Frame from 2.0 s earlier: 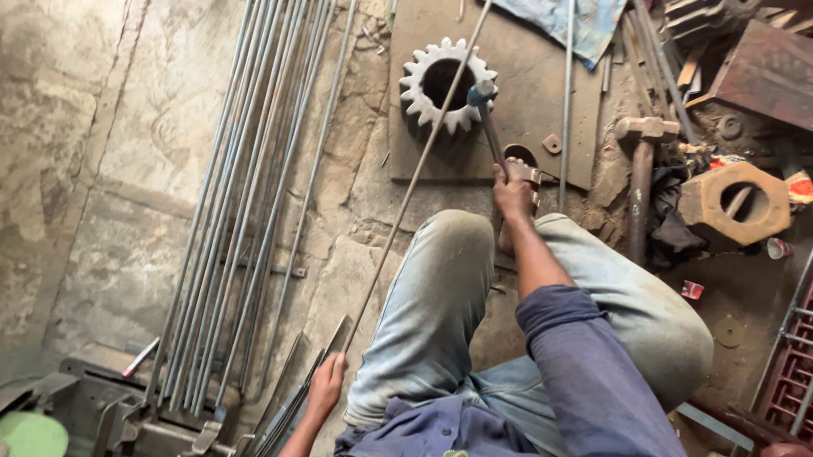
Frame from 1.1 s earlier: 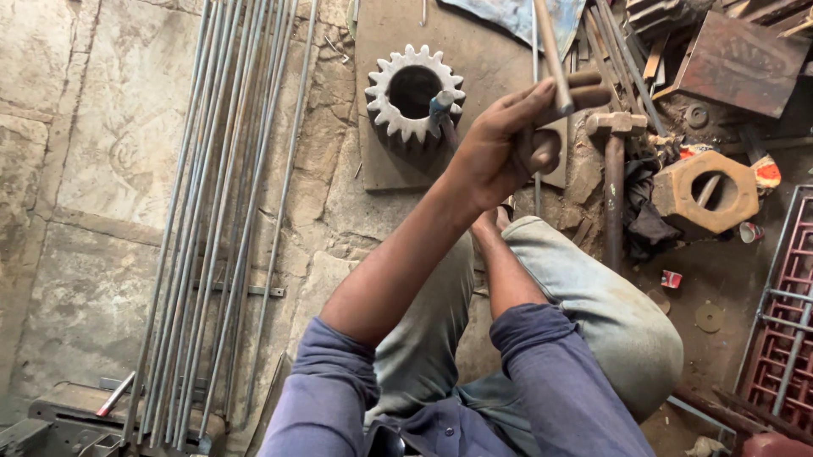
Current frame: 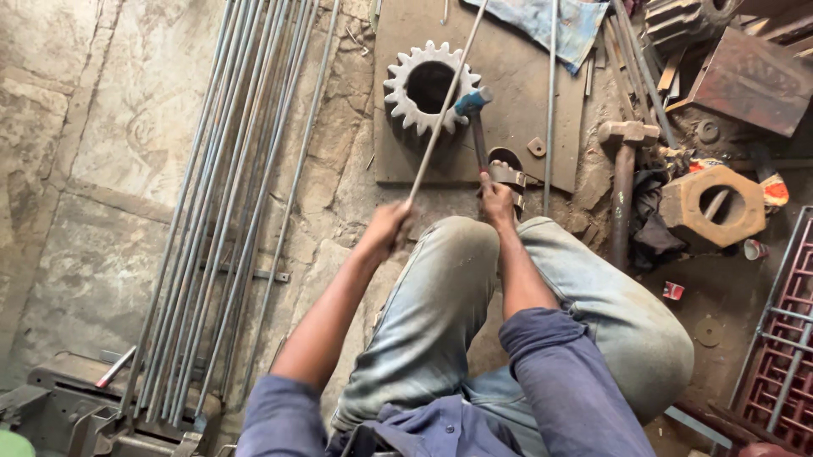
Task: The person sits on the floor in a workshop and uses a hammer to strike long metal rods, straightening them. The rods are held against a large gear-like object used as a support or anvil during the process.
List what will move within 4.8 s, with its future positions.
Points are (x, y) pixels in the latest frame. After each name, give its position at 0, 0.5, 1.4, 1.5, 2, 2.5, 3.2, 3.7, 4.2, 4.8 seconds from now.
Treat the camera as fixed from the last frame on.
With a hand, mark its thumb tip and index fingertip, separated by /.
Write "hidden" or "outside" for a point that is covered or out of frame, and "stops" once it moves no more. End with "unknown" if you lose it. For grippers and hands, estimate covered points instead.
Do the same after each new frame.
blue-headed hammer with red handle: (479, 137) (577, 46) (474, 141) (480, 152) (480, 194) (494, 212) (482, 212) (492, 211) (483, 209) (492, 232)
long brownish metal rod: (447, 102) (427, 162) (432, 97) (445, 62) (483, 49) (525, 55) (577, 5) outside outside outside
left hand: (410, 202)/(414, 216) (332, 356)/(334, 355) (350, 280)/(355, 281) (364, 241)/(365, 250) (391, 219)/(402, 219) (464, 165)/(477, 158) (558, 114)/(593, 111) (555, 109)/(583, 113) (530, 131)/(567, 122) (622, 20)/(642, 59)
right hand: (484, 169)/(481, 189) (556, 110)/(539, 119) (476, 169)/(479, 183) (477, 179)/(480, 194) (475, 230)/(476, 208) (482, 236)/(475, 221) (505, 230)/(499, 228) (515, 228)/(507, 226) (503, 227)/(495, 219) (506, 241)/(490, 232)

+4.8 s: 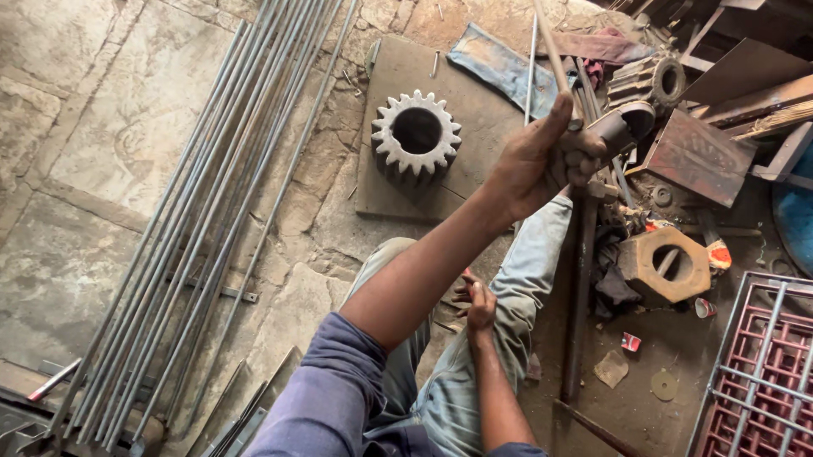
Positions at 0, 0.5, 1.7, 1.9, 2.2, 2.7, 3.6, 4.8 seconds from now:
blue-headed hammer with red handle: (466, 274) (468, 276) (476, 234) (503, 153) (456, 165) (448, 233) (434, 236) (534, 155)
long brownish metal rod: (550, 44) (551, 50) (415, 169) (408, 189) (403, 199) (423, 158) (563, 140) (414, 183)
left hand: (558, 97)/(575, 126) (550, 92)/(581, 107) (346, 299)/(348, 305) (323, 355)/(326, 361) (315, 369)/(318, 378) (339, 289)/(340, 293) (552, 155)/(585, 187) (327, 336)/(329, 346)
right hand: (478, 283)/(464, 275) (476, 285)/(463, 274) (475, 273)/(469, 273) (496, 218)/(497, 205) (462, 200)/(473, 193) (441, 279)/(438, 283) (436, 295)/(432, 287) (522, 212)/(508, 218)

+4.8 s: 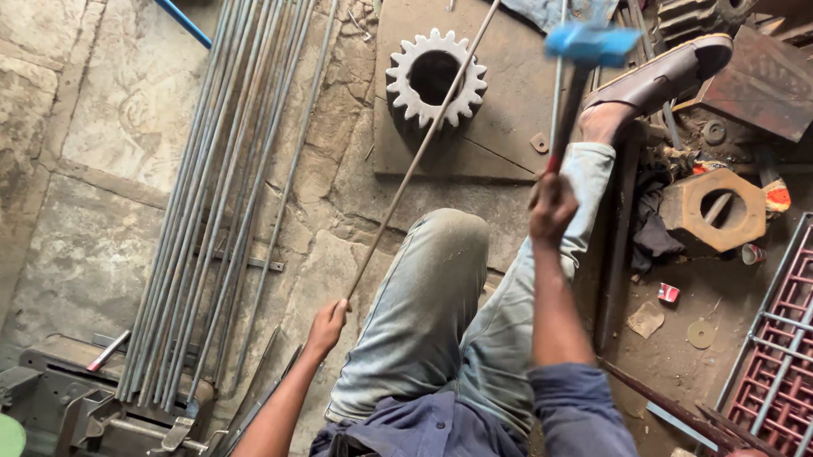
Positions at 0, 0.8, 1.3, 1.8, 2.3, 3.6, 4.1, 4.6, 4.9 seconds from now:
blue-headed hammer with red handle: (570, 104) (473, 159) (456, 180) (451, 179) (455, 180) (515, 45) (515, 132) (479, 205) (476, 224)
long brownish metal rod: (428, 137) (403, 167) (503, 184) (610, 123) (503, 178) (370, 192) (385, 211) (446, 170) (536, 154)
left hand: (344, 302)/(347, 311) (336, 325)/(334, 311) (463, 257)/(481, 251) (611, 194)/(633, 218) (460, 243)/(474, 252) (284, 400)/(276, 405) (279, 409)/(270, 415) (347, 267)/(348, 268) (422, 230)/(434, 232)
right hand: (553, 173)/(536, 178) (480, 206)/(480, 213) (469, 242)/(474, 243) (462, 249)/(475, 239) (470, 245)/(475, 243) (514, 104)/(507, 102) (502, 187)/(497, 199) (444, 256)/(452, 249) (466, 237)/(466, 231)

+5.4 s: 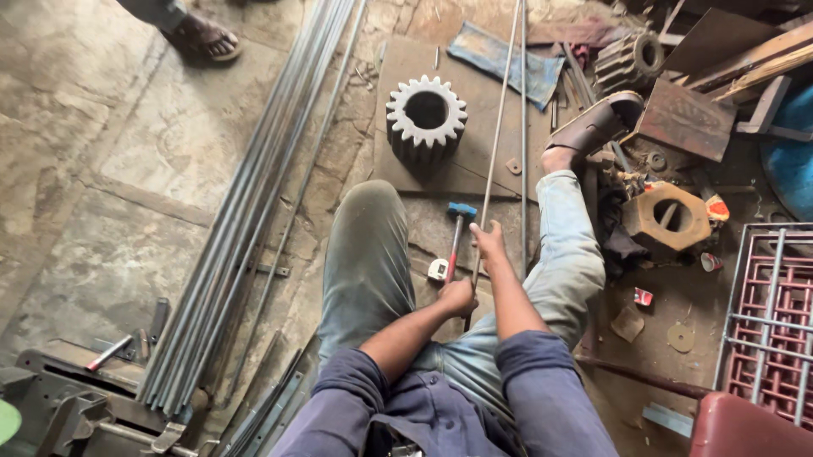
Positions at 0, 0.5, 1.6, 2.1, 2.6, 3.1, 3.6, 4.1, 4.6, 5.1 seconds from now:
blue-headed hammer with red handle: (456, 241) (456, 241) (455, 219) (462, 213) (463, 213) (465, 209) (467, 213) (463, 212) (463, 204) (520, 76)
long brownish metal rod: (494, 152) (495, 129) (526, 83) stops
long grey metal rod: (309, 175) (309, 175) (311, 147) (329, 130) (421, 78) outside outside (450, 63) (437, 98) (417, 152)
left hand: (472, 298)/(467, 288) (477, 303)/(477, 295) (263, 268)/(260, 272) (286, 271)/(282, 279) (393, 160)/(395, 161) (517, 39)/(529, 42) (537, 25)/(572, 9) (411, 164)/(415, 181) (392, 202)/(389, 209) (337, 290)/(332, 298)
right hand: (469, 219)/(489, 214) (476, 260)/(484, 257) (445, 252)/(446, 258) (469, 238)/(468, 221) (470, 230)/(471, 219) (471, 229)/(469, 221) (471, 230)/(469, 223) (466, 231)/(469, 226) (464, 232)/(455, 238) (495, 134)/(489, 124)

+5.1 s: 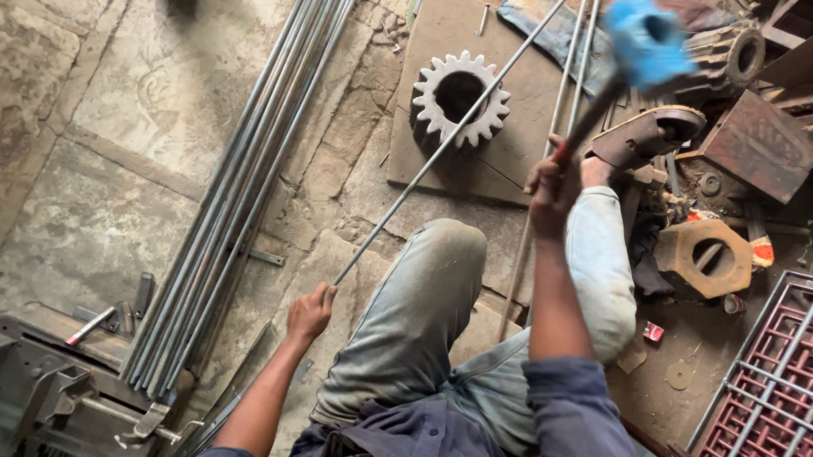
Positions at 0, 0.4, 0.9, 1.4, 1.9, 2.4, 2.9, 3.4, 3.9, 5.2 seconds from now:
blue-headed hammer with red handle: (603, 99) (567, 69) (510, 130) (502, 144) (496, 140) (498, 141) (497, 135) (497, 142) (486, 134) (486, 156)
long grey metal rod: (445, 143) (419, 168) (403, 182) (494, 121) (603, 97) (528, 80) (591, 97) (623, 121) (686, 66) (469, 92)
left hand: (335, 288)/(328, 293) (298, 330)/(296, 331) (273, 364)/(271, 361) (421, 251)/(422, 251) (545, 201)/(556, 218) (437, 228)/(441, 226) (530, 214)/(529, 231) (591, 202)/(592, 219) (665, 132)/(691, 161) (421, 159)/(414, 167)
right hand: (551, 164)/(543, 143) (558, 127)/(546, 130) (510, 174)/(516, 186) (506, 184)/(511, 194) (500, 180)/(501, 183) (501, 179)/(503, 187) (500, 180)/(504, 188) (502, 179)/(497, 186) (492, 186)/(490, 196) (489, 201)/(488, 213)

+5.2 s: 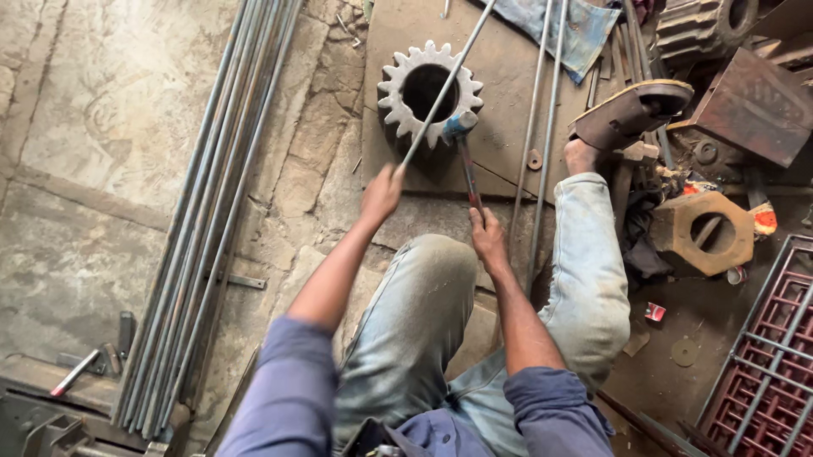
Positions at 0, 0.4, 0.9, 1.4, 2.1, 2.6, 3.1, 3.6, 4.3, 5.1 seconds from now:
blue-headed hammer with red handle: (466, 163) (490, 146) (484, 111) (518, 99) (469, 124) (634, 80) (648, 64) (552, 87) (488, 155) (477, 171)
long grey metal rod: (442, 95) (436, 104) (386, 201) (379, 207) (372, 214) (378, 221) (375, 227) (373, 232) (412, 153) (565, 31)
left hand: (399, 170)/(393, 178) (406, 158)/(403, 161) (354, 249)/(351, 248) (320, 298)/(323, 304) (283, 357)/(288, 367) (281, 364)/(284, 375) (275, 374)/(277, 383) (274, 373)/(276, 384) (353, 262)/(344, 271) (553, 85)/(559, 112)
right hand: (474, 210)/(474, 221) (493, 200)/(479, 214) (488, 165)/(479, 169) (507, 154)/(497, 158) (499, 156)/(491, 160) (589, 138)/(567, 122) (617, 117)/(590, 118) (550, 128)/(535, 150) (496, 190)/(500, 209) (483, 193)/(488, 205)

